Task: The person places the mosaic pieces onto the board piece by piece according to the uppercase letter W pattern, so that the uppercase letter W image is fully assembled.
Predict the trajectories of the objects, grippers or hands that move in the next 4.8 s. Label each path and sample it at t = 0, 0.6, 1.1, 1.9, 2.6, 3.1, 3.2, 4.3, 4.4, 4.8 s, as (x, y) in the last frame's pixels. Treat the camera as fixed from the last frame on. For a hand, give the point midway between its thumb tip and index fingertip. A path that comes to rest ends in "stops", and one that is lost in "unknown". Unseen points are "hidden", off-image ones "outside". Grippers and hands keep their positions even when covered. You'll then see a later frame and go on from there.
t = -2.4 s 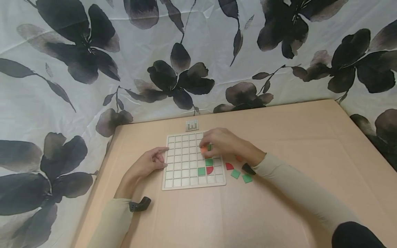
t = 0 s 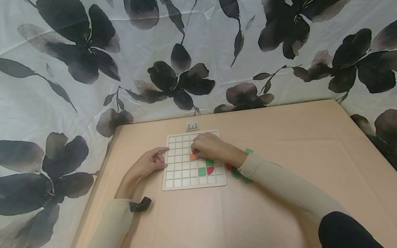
right hand: (194, 157) (196, 156) (203, 152) (229, 151) (236, 152) (235, 153) (235, 153) (236, 150) stops

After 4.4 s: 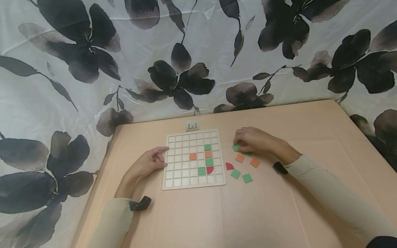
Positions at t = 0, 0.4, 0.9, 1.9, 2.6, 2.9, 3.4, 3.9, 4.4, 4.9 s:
green square tile: (236, 148) (236, 146) (236, 145) (225, 143) (215, 147) (212, 148) (205, 150) (199, 155) (194, 160) (193, 162)
right hand: (237, 149) (236, 148) (236, 147) (225, 144) (214, 148) (211, 149) (202, 154) (197, 157) (193, 162) (191, 164)

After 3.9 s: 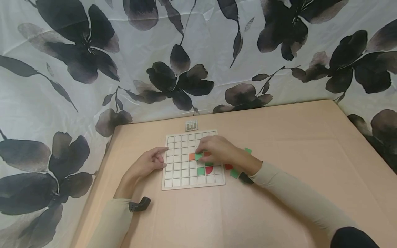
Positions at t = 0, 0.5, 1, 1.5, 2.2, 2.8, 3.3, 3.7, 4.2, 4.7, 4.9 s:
green square tile: (199, 156) (194, 161) (193, 163) stops
right hand: (197, 158) (193, 163) (191, 165) (191, 166) (191, 166) (192, 165) (197, 161) (205, 157) (218, 155) (229, 158) (232, 159)

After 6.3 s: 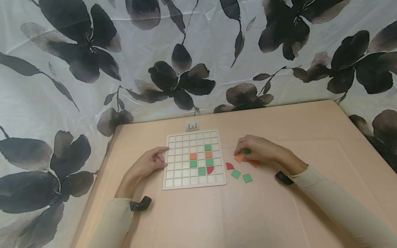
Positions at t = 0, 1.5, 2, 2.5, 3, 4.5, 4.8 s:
orange square tile: (239, 158) (239, 160) (239, 159) (239, 156) (239, 156) (235, 153) (231, 153)
right hand: (239, 160) (239, 161) (239, 161) (240, 158) (240, 157) (236, 154) (232, 154)

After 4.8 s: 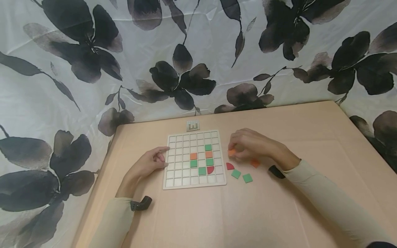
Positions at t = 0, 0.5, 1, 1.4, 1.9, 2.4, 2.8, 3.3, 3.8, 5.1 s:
orange square tile: (231, 153) (223, 155) (214, 158) (208, 161) (203, 164) (199, 167) (197, 169) (196, 170) stops
right hand: (232, 154) (222, 157) (213, 160) (207, 163) (201, 166) (198, 170) (197, 171) (196, 170) (196, 172) (214, 162)

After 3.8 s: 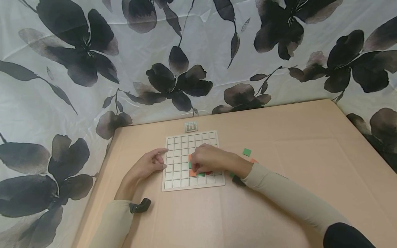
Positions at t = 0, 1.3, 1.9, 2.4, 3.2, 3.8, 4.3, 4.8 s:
right hand: (194, 173) (212, 163) (224, 159) (234, 158) (245, 154) (246, 153) stops

